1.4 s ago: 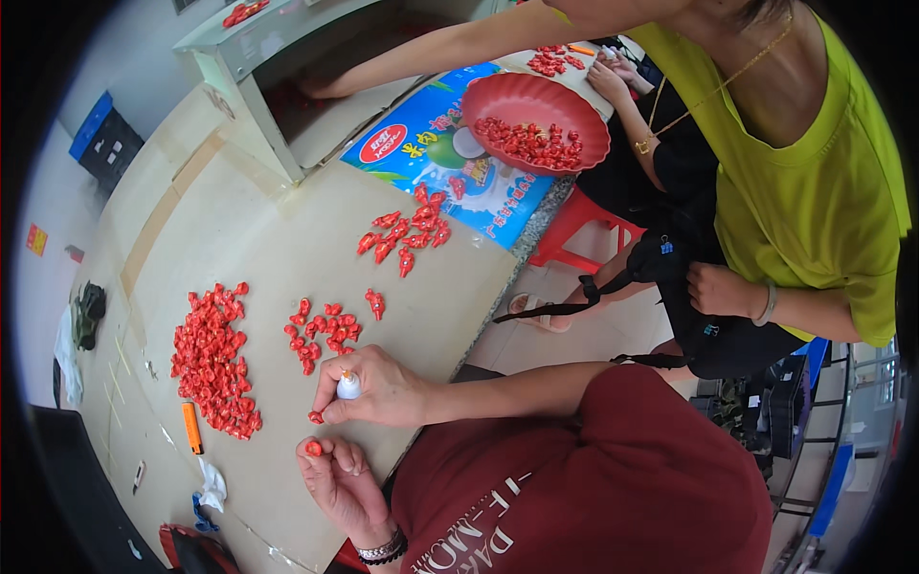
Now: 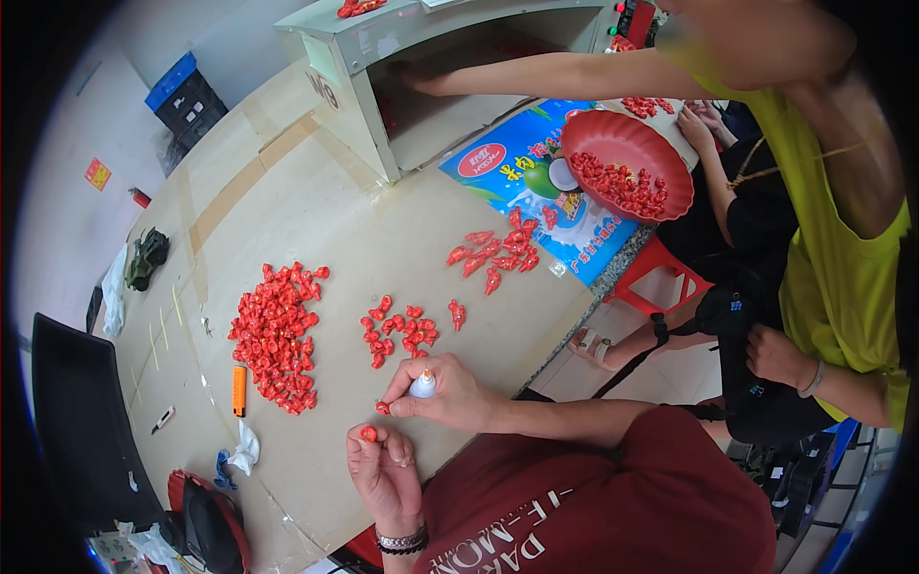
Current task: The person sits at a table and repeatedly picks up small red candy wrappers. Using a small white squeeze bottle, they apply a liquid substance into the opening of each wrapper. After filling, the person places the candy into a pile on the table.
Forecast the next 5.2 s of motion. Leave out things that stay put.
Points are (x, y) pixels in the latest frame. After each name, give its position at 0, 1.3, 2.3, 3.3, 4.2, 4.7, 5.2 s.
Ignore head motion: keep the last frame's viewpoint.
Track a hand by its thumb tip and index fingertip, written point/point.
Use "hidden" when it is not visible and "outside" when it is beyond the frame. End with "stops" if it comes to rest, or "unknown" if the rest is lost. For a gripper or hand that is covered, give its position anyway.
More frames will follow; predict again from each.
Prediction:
small white squeeze bottle: (422, 385) (415, 384) (412, 382) (413, 385) (416, 384) (439, 376) (439, 393)
small red wrapper piece with opening: (369, 433) (365, 432) (366, 431) (366, 433) (369, 433) (379, 421) (385, 424)
left hand: (358, 438)/(369, 432) (359, 438)/(367, 428) (360, 434)/(369, 426) (360, 437)/(369, 429) (362, 436)/(373, 428) (373, 426)/(384, 418) (378, 431)/(383, 421)

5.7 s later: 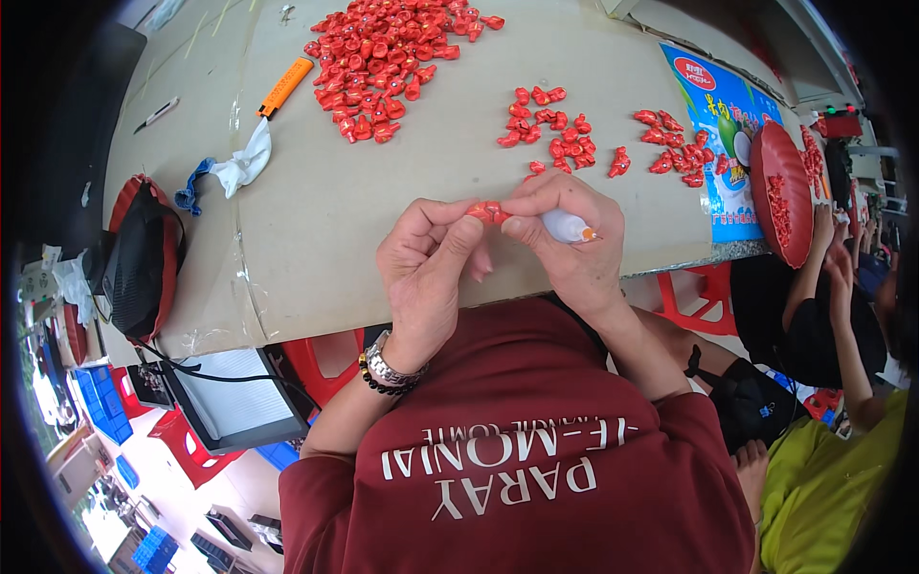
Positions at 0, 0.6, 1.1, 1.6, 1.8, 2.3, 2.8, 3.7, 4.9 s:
small white squeeze bottle: (566, 227) (551, 247) (547, 255) (540, 258) (534, 258) (536, 259) (532, 257) (694, 243) (705, 243)
small red wrapper piece with opening: (480, 212) (481, 225) (482, 229) (477, 231) (474, 232) (475, 230) (474, 229) (650, 189) (666, 193)
small red cap piece: (497, 214) (494, 229) (496, 234) (490, 236) (485, 238) (487, 236) (486, 235) (664, 198) (678, 201)
small bunch of red candies: (550, 129) (550, 129) (550, 129) (550, 129) (550, 129) (550, 129) (550, 129) (550, 129) (561, 155)
left hand: (468, 218)/(476, 209) (471, 229)/(473, 224) (472, 236)/(472, 233) (471, 237)/(469, 235) (466, 235)/(466, 235) (468, 235)/(467, 235) (468, 233)/(468, 233) (572, 219)/(552, 86) (590, 175)/(587, 131)
right hand: (504, 224)/(511, 209) (498, 238)/(511, 230) (496, 241)/(513, 234) (492, 242)/(508, 234) (487, 241)/(504, 236) (486, 241)/(503, 236) (491, 241)/(510, 239) (660, 207)/(671, 205) (676, 209)/(682, 209)

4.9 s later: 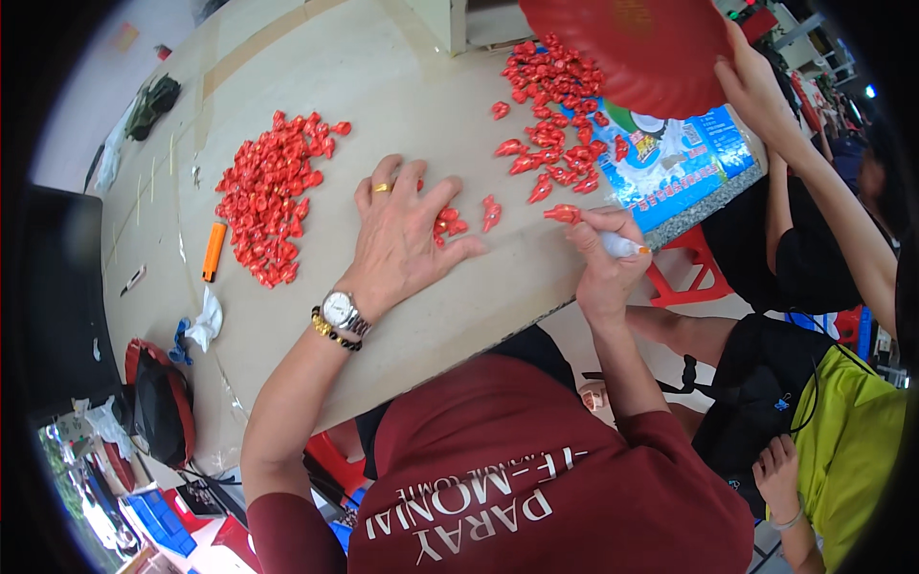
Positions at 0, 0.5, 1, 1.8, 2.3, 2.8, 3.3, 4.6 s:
small white squeeze bottle: (620, 245) (621, 249) (640, 240) (638, 248) (636, 251) (633, 254) (645, 265) (649, 257)
small red wrapper piece with opening: (559, 214) (559, 218) (582, 204) (581, 216) (580, 217) (575, 217) (593, 226) (593, 220)
small red cap piece: (574, 215) (575, 220) (598, 206) (598, 217) (597, 219) (591, 220) (609, 229) (608, 222)
small bunch of red candies: (442, 225) (431, 210) (411, 215) (489, 112) (491, 85) (507, 66) (685, 130) hidden
left hand: (472, 233)/(453, 194) (459, 223)/(439, 213) (427, 215)/(400, 223) (497, 48)/(506, 79) (490, 32)/(503, 51) (509, 24)/(526, 37) (706, 95)/(694, 92) (593, 114)/(595, 91)
right hand: (576, 225)/(581, 221) (574, 229)/(585, 222) (600, 217)/(604, 211) (597, 227)/(607, 222) (596, 228)/(606, 222) (591, 230)/(604, 221) (603, 235)/(619, 234) (602, 231)/(617, 226)

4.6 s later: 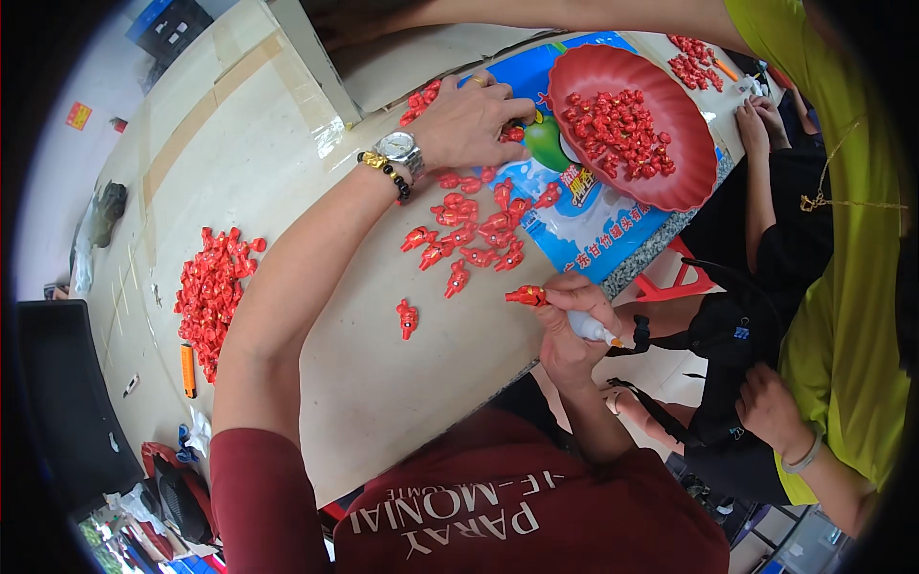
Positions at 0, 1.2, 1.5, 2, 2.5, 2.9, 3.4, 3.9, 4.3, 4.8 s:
small white squeeze bottle: (589, 327) (588, 321) (588, 319) (591, 318) (533, 344) (414, 377) (531, 309) (466, 330) (456, 339) (456, 339)
small red wrapper piece with opening: (523, 296) (519, 292) (519, 291) (519, 294) (453, 343) (379, 388) stops
small red cap piece: (538, 297) (537, 293) (536, 291) (537, 293) (470, 337) (385, 375) (394, 378) stops
large bunch of red candies: (457, 121) (346, 228) (351, 227) (335, 237) (354, 229) (354, 212) (337, 205) (318, 211) (288, 156) (425, 73)
small red candy: hidden hidden hidden (514, 134) (514, 134) (514, 134) (514, 134) (514, 134) (514, 134) (498, 145)
left hand: (519, 152)/(520, 121) (376, 204)/(368, 197) (408, 180)/(410, 158) (303, 236)/(267, 198) (395, 273)/(353, 193) (386, 244)/(376, 213) (342, 214)/(349, 196) (319, 209)/(326, 198) (314, 160)/(317, 143) (434, 80)/(434, 73)
right hand: (534, 305)/(550, 299) (533, 300)/(548, 295) (534, 300)/(549, 295) (539, 301)/(552, 294) (483, 335)/(487, 331) (413, 372)/(392, 367) (484, 308)/(482, 291) (447, 348)/(447, 315) (521, 306)/(520, 264) (481, 182)/(494, 136)

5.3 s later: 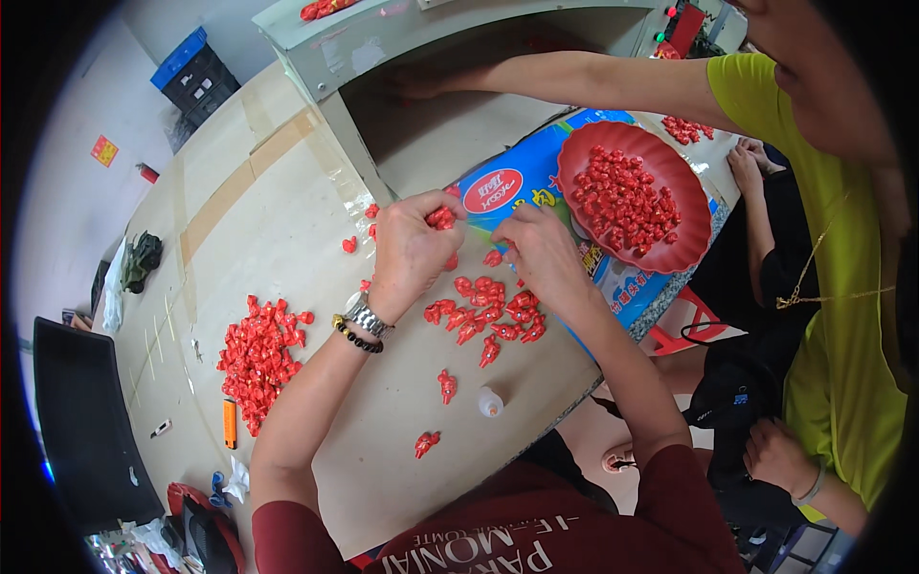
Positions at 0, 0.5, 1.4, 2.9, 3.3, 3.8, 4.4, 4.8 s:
large bunch of red candies: (439, 218) (382, 228) (441, 112) (427, 127) stops
handful of red candies: (400, 275) (400, 275) (400, 275) (393, 226) (410, 254) (426, 251) (445, 278) (452, 271)
small red candy: (503, 237) (490, 248) (497, 149) hidden hidden hidden hidden hidden
left hand: (451, 228)/(458, 216) (399, 242)/(407, 231) (466, 107)/(434, 97) (414, 243)/(359, 202) (428, 296)/(394, 233) (440, 305)/(422, 224) (460, 332)/(464, 248) (467, 298)/(470, 259)
right hand: (515, 250)/(505, 233) (496, 252)/(487, 238) (502, 155)/(499, 141) (451, 216)/(422, 202) (457, 224)/(421, 211) (447, 257)/(431, 228) (518, 271)/(501, 255) (515, 275)/(503, 264)

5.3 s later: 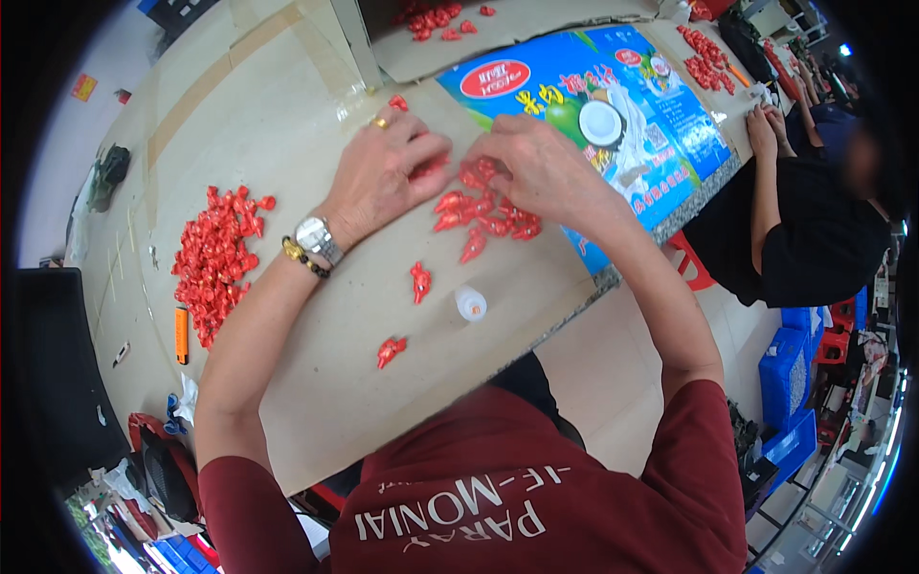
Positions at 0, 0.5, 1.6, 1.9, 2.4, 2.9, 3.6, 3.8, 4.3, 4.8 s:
large bunch of red candies: (434, 20) (434, 20) (442, 3) outside outside hidden hidden hidden hidden hidden
handful of red candies: (428, 168) (419, 146) (412, 134) (420, 140) (414, 163) (409, 162) (378, 147) (364, 117) (395, 57) (431, 2)
small red candy: (485, 166) (491, 109) hidden hidden hidden hidden hidden hidden hidden hidden
left hand: (442, 175)/(440, 156) (435, 172)/(435, 159) (436, 158)/(427, 151) (438, 170)/(428, 164) (424, 165)/(413, 156) (414, 166)/(412, 159) (393, 146)/(391, 144) (398, 118)/(394, 114) outside (534, 38)/(539, 15)
right hand: (496, 176)/(481, 163) (495, 115)/(484, 99) (441, 10)/outside (425, 17)/(416, 4) (400, 115)/(406, 100) (460, 17)/outside (548, 215)/(547, 207) (550, 212)/(552, 204) (486, 193)/(480, 186) (422, 183)/(398, 165)

